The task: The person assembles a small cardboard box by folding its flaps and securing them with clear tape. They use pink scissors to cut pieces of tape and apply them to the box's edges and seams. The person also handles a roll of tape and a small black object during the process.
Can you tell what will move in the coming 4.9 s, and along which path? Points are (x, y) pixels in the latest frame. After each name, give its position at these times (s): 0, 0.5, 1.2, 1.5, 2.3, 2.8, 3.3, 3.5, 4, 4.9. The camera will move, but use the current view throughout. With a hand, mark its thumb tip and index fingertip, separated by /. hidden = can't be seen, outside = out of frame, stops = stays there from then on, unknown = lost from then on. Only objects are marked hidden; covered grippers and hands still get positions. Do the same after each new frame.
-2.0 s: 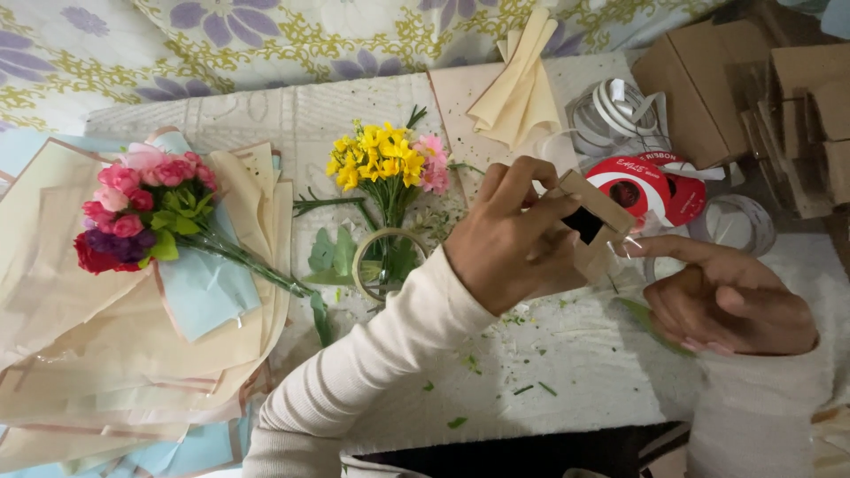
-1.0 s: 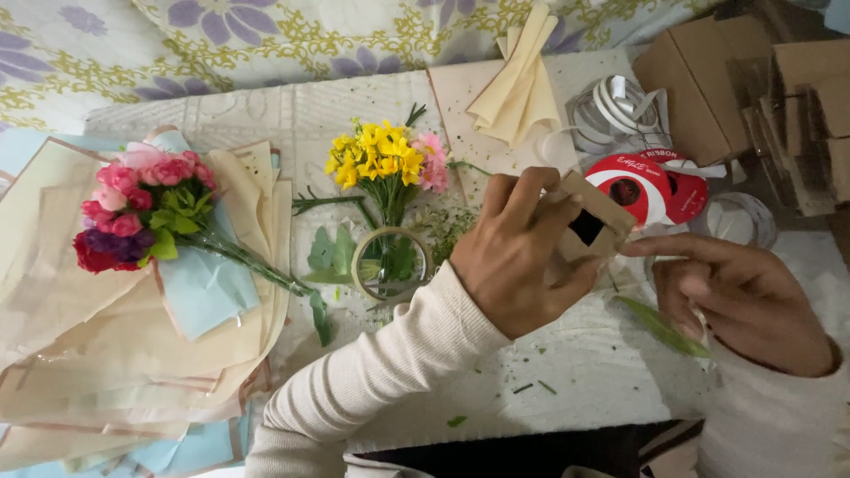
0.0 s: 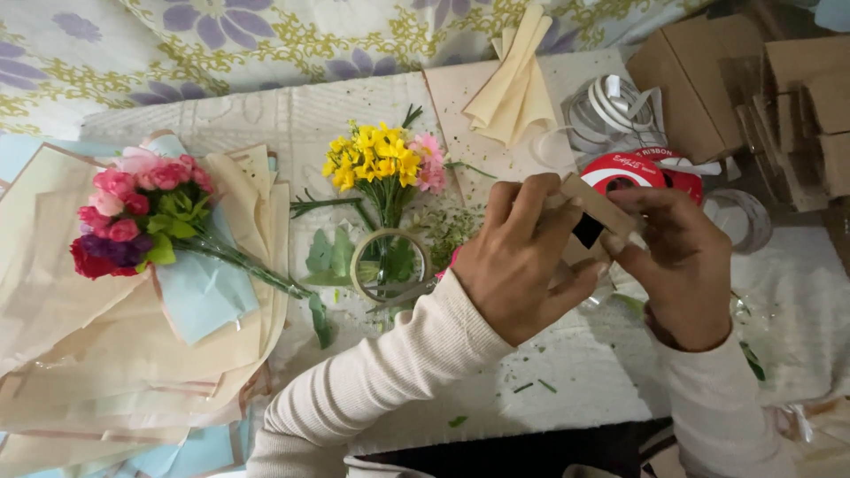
small cardboard box: (584, 236) (587, 236) (568, 222) (547, 226) (552, 224) (553, 225) (554, 225) (553, 228) (556, 226) (560, 222)
left hand: (602, 267)/(575, 212) (603, 267)/(575, 214) (566, 214)/(576, 213) (550, 197)/(577, 207) (545, 214)/(564, 218) (573, 232)/(548, 228) (579, 232)/(544, 232) (572, 237)/(548, 233) (563, 247)/(554, 235) (568, 237)/(545, 231)
right hand: (609, 236)/(622, 201) (625, 218)/(625, 213) (622, 209)/(603, 195) (606, 200)/(588, 197) (614, 207)/(581, 203) (596, 232)/(579, 215) (589, 228)/(575, 224) (585, 231)/(576, 225) (582, 238)/(577, 225) (590, 237)/(576, 222)

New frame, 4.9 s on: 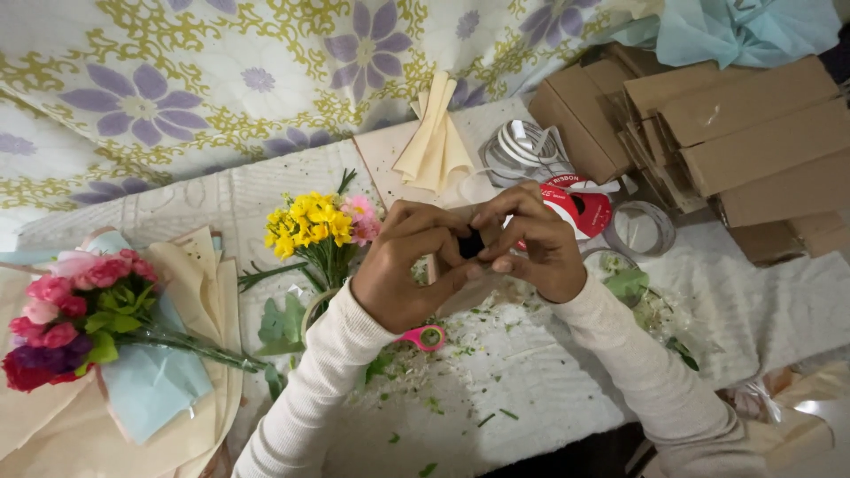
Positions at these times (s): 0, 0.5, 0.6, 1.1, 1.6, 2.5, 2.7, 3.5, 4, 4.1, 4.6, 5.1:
left hand: (475, 271)/(455, 270) (469, 278)/(461, 270) (470, 278)/(459, 270) (471, 290)/(465, 272) (466, 305)/(467, 272) (455, 306)/(468, 275) (455, 302)/(471, 274) (459, 310)/(468, 274) (468, 292)/(468, 263) (464, 295)/(466, 266) (452, 292)/(464, 274) (456, 289)/(466, 272)
right hand: (492, 268)/(482, 257) (487, 280)/(481, 259) (486, 282)/(482, 261) (486, 289)/(484, 266) (490, 286)/(486, 262) (489, 284)/(484, 262) (490, 283)/(483, 261) (530, 275)/(489, 253) (491, 278)/(492, 252) (494, 279)/(490, 254) (520, 259)/(489, 256) (516, 251)/(490, 250)

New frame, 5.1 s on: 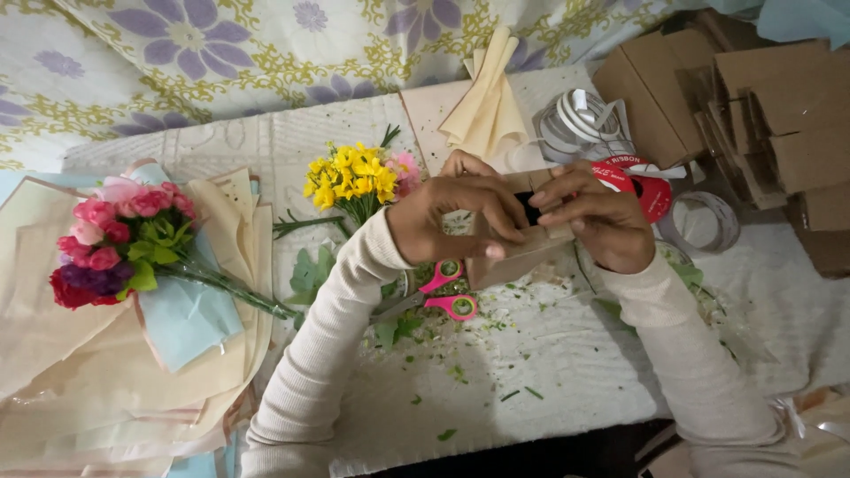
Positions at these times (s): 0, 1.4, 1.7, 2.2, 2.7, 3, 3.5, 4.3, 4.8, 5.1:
left hand: (510, 256)/(523, 240) (504, 265)/(524, 229) (531, 265)/(528, 230) (527, 243)/(518, 235) (531, 237)/(520, 231) (528, 227)/(522, 224) (498, 236)/(498, 171) (492, 258)/(505, 171) (493, 255)/(510, 184) (499, 264)/(505, 180)
right hand: (575, 225)/(544, 221) (581, 249)/(552, 215) (561, 256)/(548, 218) (560, 259)/(549, 224) (563, 252)/(550, 220) (562, 249)/(549, 217) (561, 237)/(557, 210) (556, 245)/(552, 217) stops

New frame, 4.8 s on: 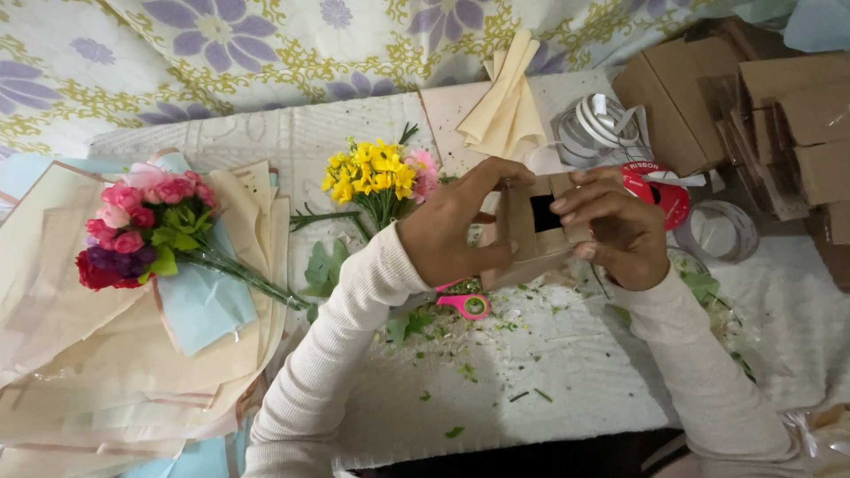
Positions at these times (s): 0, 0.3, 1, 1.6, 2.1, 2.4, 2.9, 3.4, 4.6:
small cardboard box: (534, 231) (535, 231) (536, 233) (536, 236) (528, 236) (528, 235) (526, 240) (523, 239) (534, 207)
left hand: (511, 254)/(530, 183) (516, 262)/(526, 179) (513, 269)/(528, 189) (524, 264)/(531, 194) (519, 267)/(523, 197) (519, 267)/(523, 194) (519, 264)/(519, 198) (520, 270)/(517, 204) (531, 212)/(508, 166)
right hand: (573, 249)/(569, 223) (572, 247)/(569, 221) (576, 249)/(571, 225) (566, 256)/(562, 251) (549, 251)/(552, 255) (555, 224)/(547, 250) (562, 228)/(551, 244) (532, 250)/(552, 240) (555, 277)/(580, 155)

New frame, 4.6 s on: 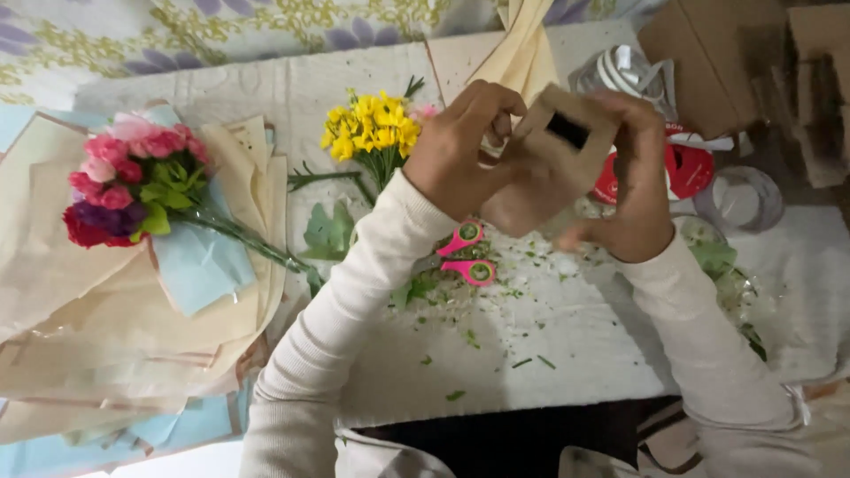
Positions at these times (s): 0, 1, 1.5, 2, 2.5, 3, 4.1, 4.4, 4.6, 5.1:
roll of clear tape: hidden (376, 228) (421, 206) (379, 173) (466, 228) (467, 236) (469, 240) (468, 237) (477, 233) (466, 236)
pink-handled scissors: (442, 260) (442, 260) (441, 285) (437, 297) (494, 272) (490, 278) (483, 282) (480, 281) (500, 284) (488, 280)
left hand: (543, 169)/(521, 116) (394, 169)/(376, 158) (398, 213)/(405, 190) (370, 189)/(381, 146) (448, 255)/(476, 210) (454, 242)/(466, 243) (445, 260)/(456, 260) (456, 232)/(458, 261) (464, 257)/(473, 259) (451, 258)/(458, 267)
right hand: (566, 241)/(604, 103) (526, 306)/(504, 289) (456, 288)/(441, 255) (445, 334)/(428, 275) (446, 285)/(467, 244) (449, 289)/(469, 243) (452, 281)/(475, 247) (448, 287)/(471, 257) (441, 291)/(479, 257) (448, 300)/(472, 244)

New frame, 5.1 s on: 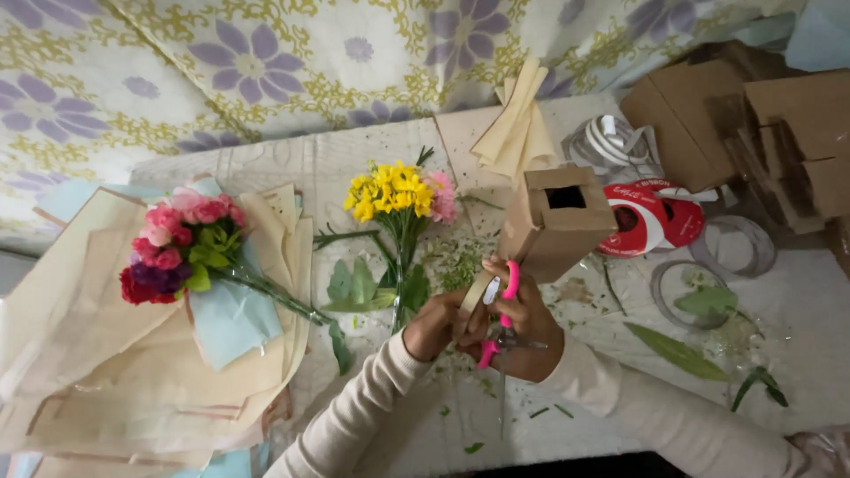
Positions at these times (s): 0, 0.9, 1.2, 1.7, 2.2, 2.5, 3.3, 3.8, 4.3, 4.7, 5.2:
pink-handled scissors: (502, 339) (503, 344) (525, 331) (530, 336) (508, 345) (495, 340) (525, 348) (506, 354) (530, 339) (517, 348) (530, 350)
left hand: (466, 318)/(473, 327) (466, 306)/(480, 321) (470, 309)/(483, 319) (474, 334)/(486, 330) (463, 318)/(475, 328) (459, 307)/(470, 321) (475, 339)/(487, 345) (467, 322)/(478, 334) (471, 338)/(493, 333) (474, 326)/(494, 333) (470, 331)/(496, 330)
right hand: (465, 359)/(485, 305) (477, 345)/(492, 317) (480, 351)/(496, 317) (491, 332)/(508, 301) (476, 339)/(496, 319) (474, 337)/(486, 326) (480, 334)/(488, 295) (482, 353)/(504, 334) (500, 352)/(519, 327) (488, 351)/(511, 323) (484, 345)/(515, 319)

